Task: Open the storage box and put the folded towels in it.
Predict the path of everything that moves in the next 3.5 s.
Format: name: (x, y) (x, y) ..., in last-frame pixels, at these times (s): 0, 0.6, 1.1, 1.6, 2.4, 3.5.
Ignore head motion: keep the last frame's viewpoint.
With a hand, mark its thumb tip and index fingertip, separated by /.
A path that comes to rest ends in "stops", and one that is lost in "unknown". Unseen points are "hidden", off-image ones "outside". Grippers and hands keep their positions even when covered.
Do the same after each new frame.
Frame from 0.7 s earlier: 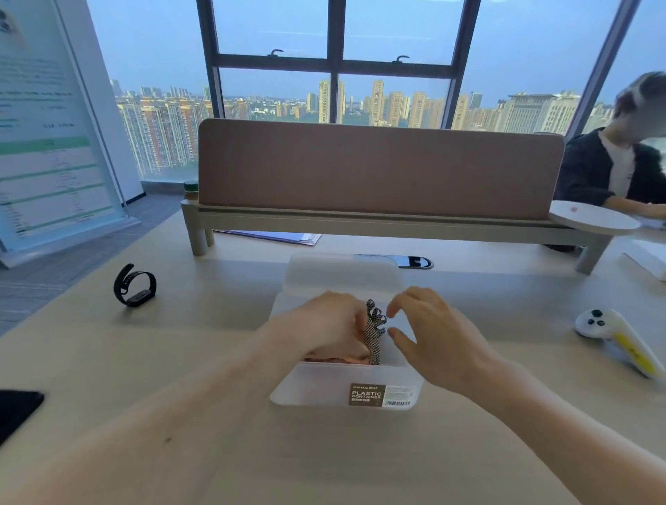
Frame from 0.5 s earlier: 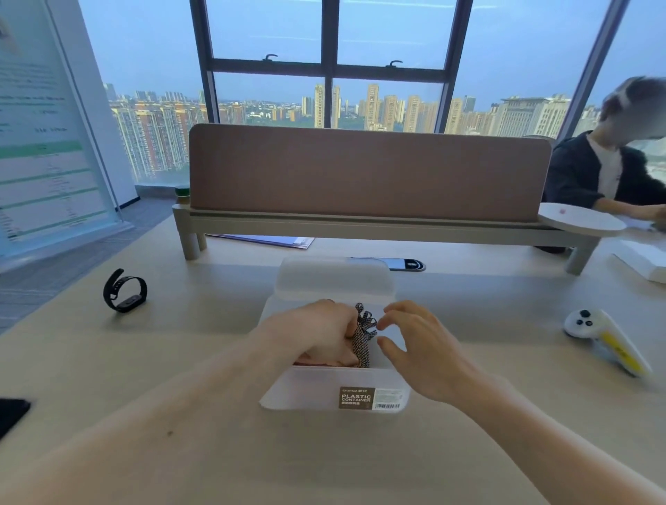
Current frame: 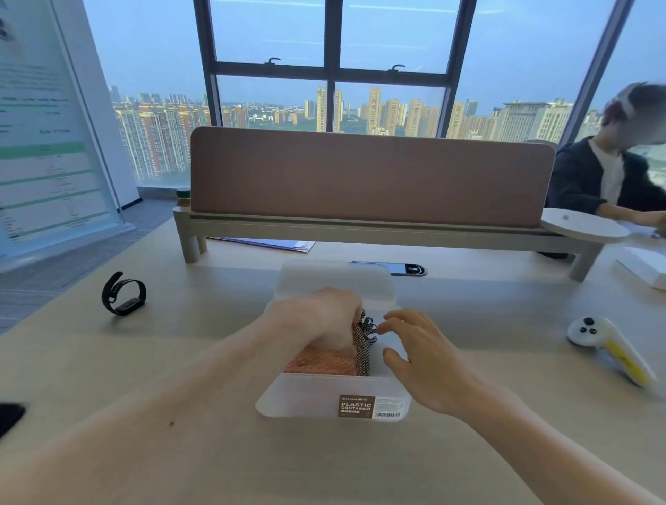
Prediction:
translucent plastic storage box with lid: (334, 369) (334, 369) (334, 369) (334, 369) (332, 357) (439, 306)
folded orange and checkered towels: (333, 356) (329, 366) (302, 358) (301, 346) hidden hidden
left hand: (360, 355)/(354, 324) (371, 372)/(378, 349) (356, 358)/(362, 334) (258, 246)/(288, 269) (257, 342)/(271, 310) (406, 321)/(382, 286)
right hand: (384, 342)/(374, 323) (385, 345)/(380, 339) (387, 349)/(378, 334) (405, 251)/(387, 276) (393, 346)/(399, 313) (494, 302)/(490, 300)

